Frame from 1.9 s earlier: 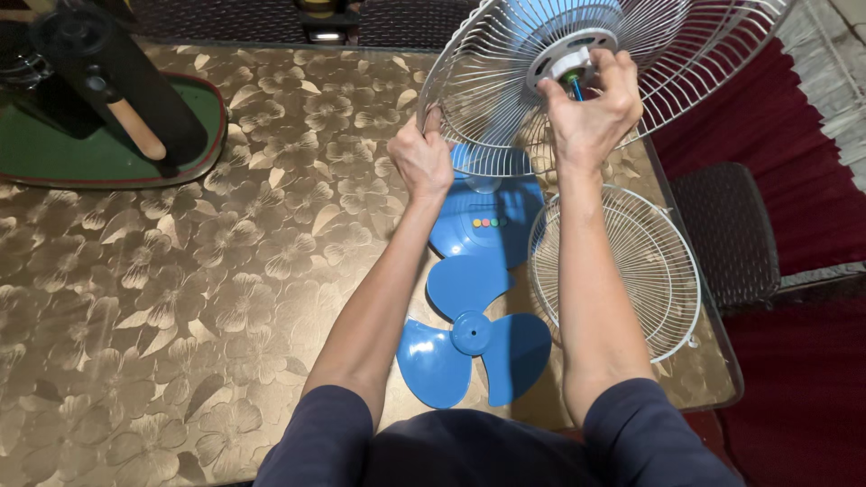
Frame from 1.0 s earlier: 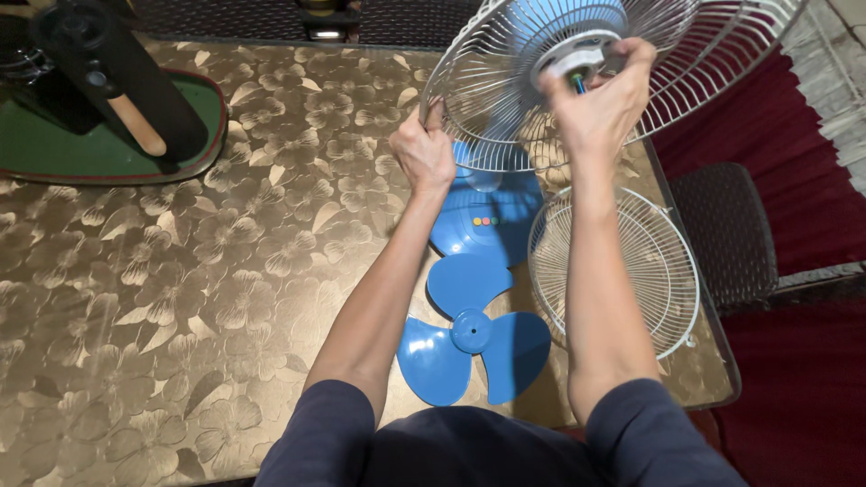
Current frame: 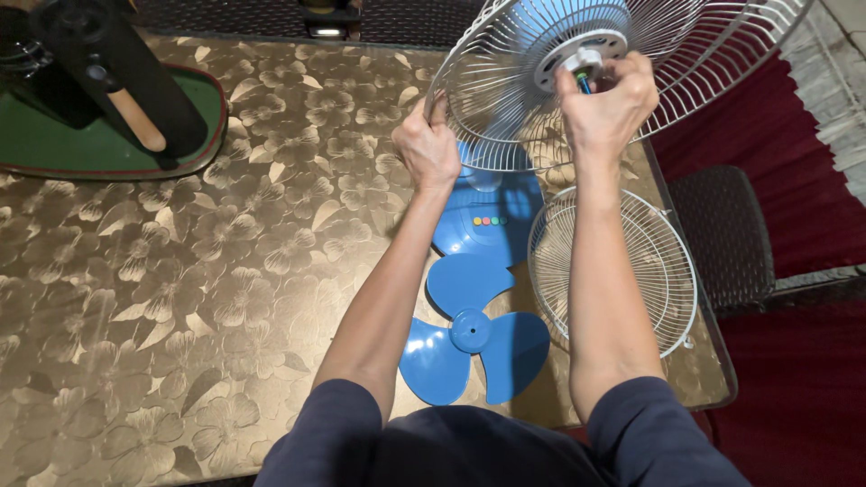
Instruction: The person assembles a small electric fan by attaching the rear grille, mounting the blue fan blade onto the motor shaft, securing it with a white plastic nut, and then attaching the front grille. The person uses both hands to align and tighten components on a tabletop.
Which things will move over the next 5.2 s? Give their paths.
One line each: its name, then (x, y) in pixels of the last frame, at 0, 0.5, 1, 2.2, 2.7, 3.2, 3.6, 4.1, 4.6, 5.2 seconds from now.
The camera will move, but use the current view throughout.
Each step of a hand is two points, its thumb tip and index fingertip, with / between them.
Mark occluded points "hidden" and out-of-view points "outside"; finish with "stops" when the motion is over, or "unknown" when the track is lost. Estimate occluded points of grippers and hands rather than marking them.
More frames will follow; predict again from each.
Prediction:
left hand: (442, 91)/(439, 92) (443, 85)/(440, 90) (461, 104)/(446, 82) (448, 118)/(448, 128) (449, 116)/(445, 124) (449, 117)/(450, 130) (449, 119)/(449, 128) (447, 116)/(451, 135) (449, 113)/(446, 123) (452, 109)/(449, 117)
right hand: (569, 69)/(602, 67) (563, 71)/(594, 66) (577, 73)/(601, 73) (588, 54)/(584, 77) (582, 69)/(607, 68) (578, 80)/(608, 62) (587, 79)/(638, 53) (589, 61)/(593, 78) (614, 45)/(606, 72) (596, 60)/(585, 78)

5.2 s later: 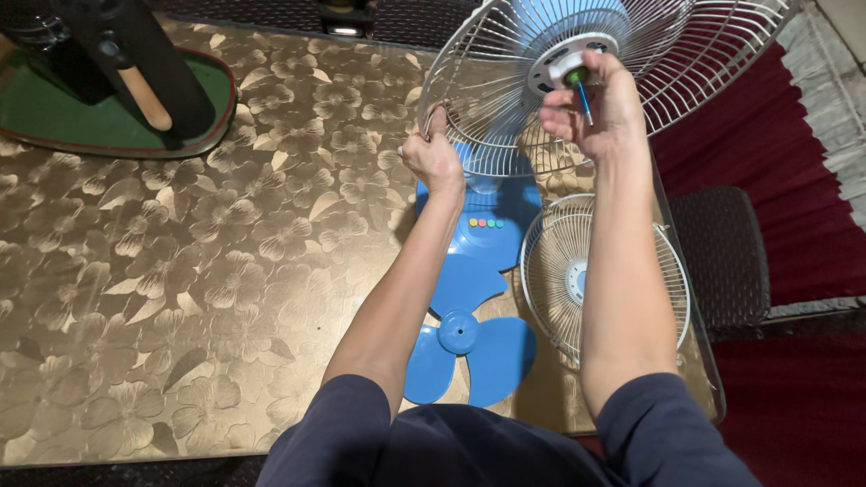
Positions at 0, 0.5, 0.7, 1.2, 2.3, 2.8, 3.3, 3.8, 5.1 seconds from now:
right hand: (579, 68)/(569, 84) (565, 63)/(599, 64) (604, 67)/(581, 97) (566, 70)/(580, 84) (613, 63)/(593, 95) (587, 57)/(574, 72) (554, 71)/(595, 63) (606, 53)/(590, 71) (556, 63)/(594, 77)

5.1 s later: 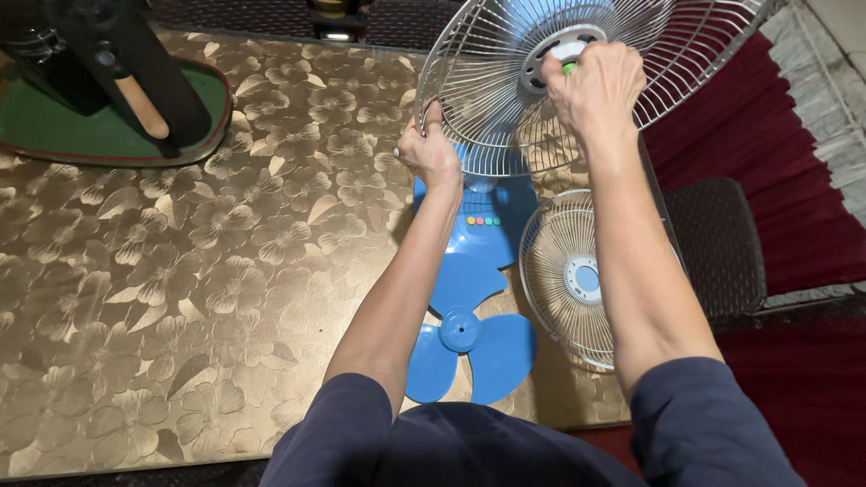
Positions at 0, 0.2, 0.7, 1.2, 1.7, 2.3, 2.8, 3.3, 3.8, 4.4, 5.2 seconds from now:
white plastic grille nut: (568, 57) (570, 58) (561, 70) (562, 70) (564, 67) (564, 66) (562, 58) (566, 68) (570, 78) stops
blue three-blade fan propeller: (460, 330) (460, 330) (460, 330) (460, 330) (460, 330) (460, 330) (460, 330) (460, 330) (460, 330) (463, 337) (554, 293)
large rear wire fan grille: (572, 50) (570, 51) (569, 56) (571, 57) (573, 55) (571, 55) (564, 56) (566, 84) stops
left hand: (435, 104)/(438, 111) (434, 105)/(438, 107) (434, 108)/(435, 109) (436, 109)/(436, 111) (434, 107)/(436, 109) (434, 105)/(434, 105) (428, 106)/(424, 97) (425, 168)/(412, 145) (471, 248)/(465, 230) (457, 240)/(458, 225) (441, 195)/(445, 172)
right hand: (549, 59)/(587, 72) (564, 50)/(584, 91) (583, 50)/(561, 81) (589, 55)/(559, 86) (591, 53)/(556, 83) (595, 53)/(554, 86) (593, 60)/(553, 104) (563, 158)/(544, 180) (451, 327)/(467, 288) (447, 359)/(465, 319) (552, 316)/(552, 271)

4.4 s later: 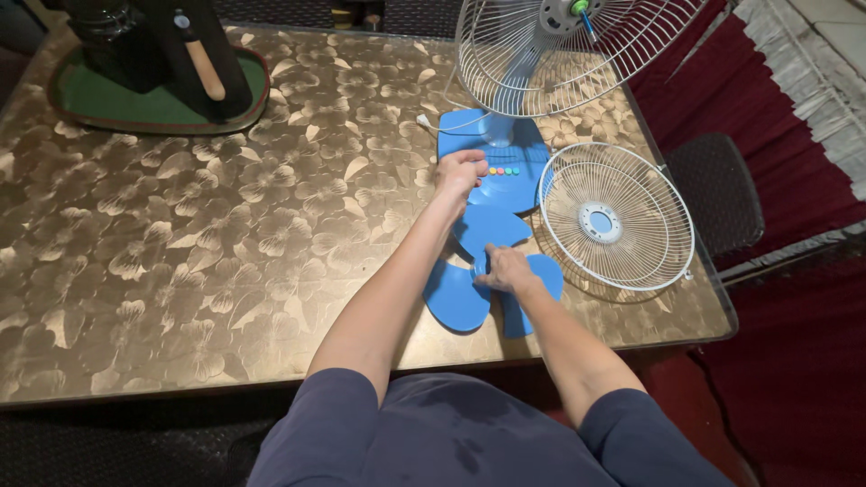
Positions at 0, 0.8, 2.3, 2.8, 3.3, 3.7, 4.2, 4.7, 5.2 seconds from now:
blue three-blade fan propeller: (489, 268) (574, 193) (619, 67) (611, 61) (601, 53) (593, 53) (598, 56) (592, 62) (590, 52)
left hand: (483, 166)/(483, 156) (471, 115)/(473, 98) (562, 48)/(570, 47) (567, 36)/(572, 42) (545, 44)/(559, 35) (540, 47)/(549, 38) (538, 82)/(569, 31) outside outside
right hand: (476, 284)/(490, 250) (576, 203)/(572, 174) (617, 94)/(626, 70) (612, 81)/(621, 62) (595, 77)/(602, 63) (588, 69)/(596, 58) (617, 67)/(613, 57) (616, 53)/(601, 48) (602, 45)/(588, 54)

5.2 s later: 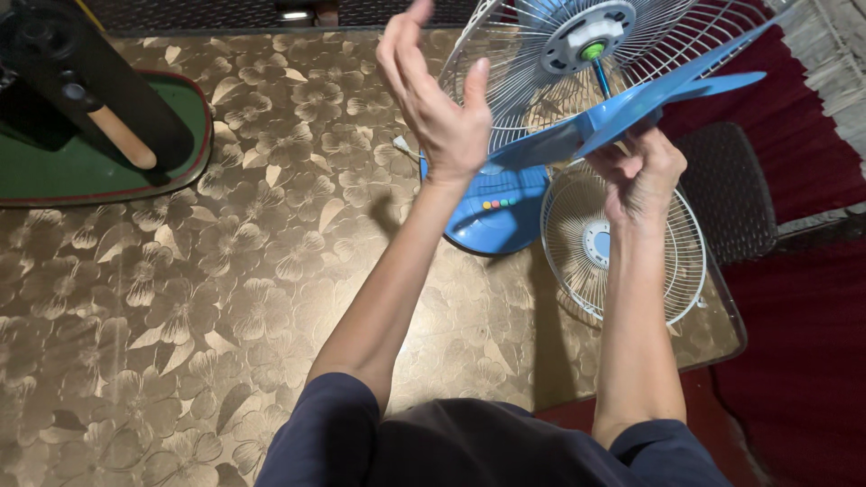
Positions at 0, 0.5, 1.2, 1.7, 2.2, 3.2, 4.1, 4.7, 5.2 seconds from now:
blue three-blade fan propeller: (622, 118) (623, 119) (625, 125) (626, 128) (629, 125) (632, 112) (619, 83) stops
left hand: (478, 60)/(422, 14) (452, 96)/(478, 33) (458, 98)/(478, 33) (457, 99)/(475, 35) (458, 98)/(474, 34) (462, 96)/(479, 34) stops
right hand: (643, 120)/(620, 121) (672, 106)/(638, 98) (681, 112)/(640, 100) (659, 127)/(645, 138) (676, 123)/(649, 120) (643, 107)/(629, 124) (646, 60)/(613, 80) (628, 81)/(635, 97) (680, 74)/(637, 64)

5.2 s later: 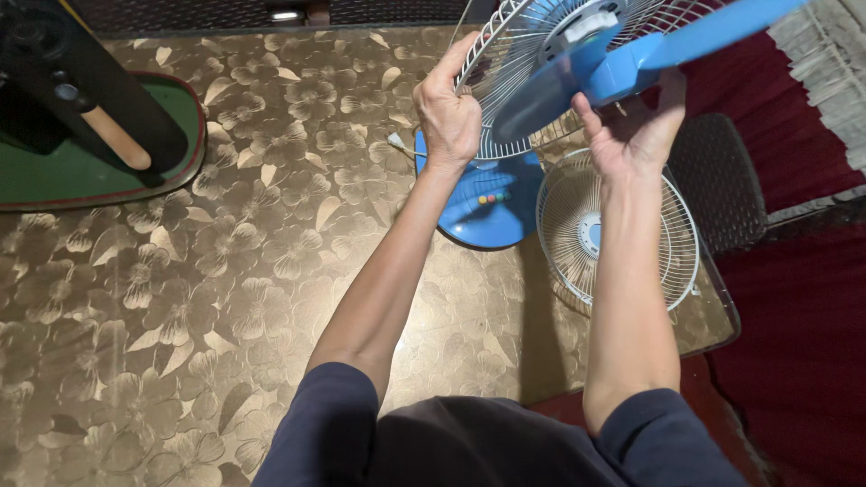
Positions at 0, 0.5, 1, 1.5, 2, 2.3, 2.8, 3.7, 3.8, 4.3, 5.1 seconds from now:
blue three-blade fan propeller: (620, 74) (610, 83) (610, 83) (620, 108) (625, 113) (621, 109) (624, 93) (617, 73) (618, 70) (612, 75) (593, 114)
large rear wire fan grille: (578, 34) (575, 35) (580, 34) (581, 37) (582, 37) (583, 34) (592, 35) (588, 35) (588, 34) (578, 35) (567, 120)
left hand: (458, 94)/(478, 31) (462, 98)/(483, 42) (461, 92)/(486, 31) (460, 98)/(483, 31) (462, 100)/(485, 32) (462, 100)/(483, 31) (467, 91)/(487, 32) (462, 97)/(493, 28) (464, 93)/(494, 26) (460, 89)/(461, 18) (426, 210)/(438, 170)
right hand: (678, 63)/(634, 54) (656, 72)/(633, 57) (665, 62)/(637, 51) (653, 79)/(634, 85) (682, 104)/(652, 94) (664, 112)/(644, 95) (649, 75)/(628, 96) (640, 57)/(613, 80) (646, 52)/(613, 80) (654, 64)/(615, 68) (503, 215)/(498, 205)

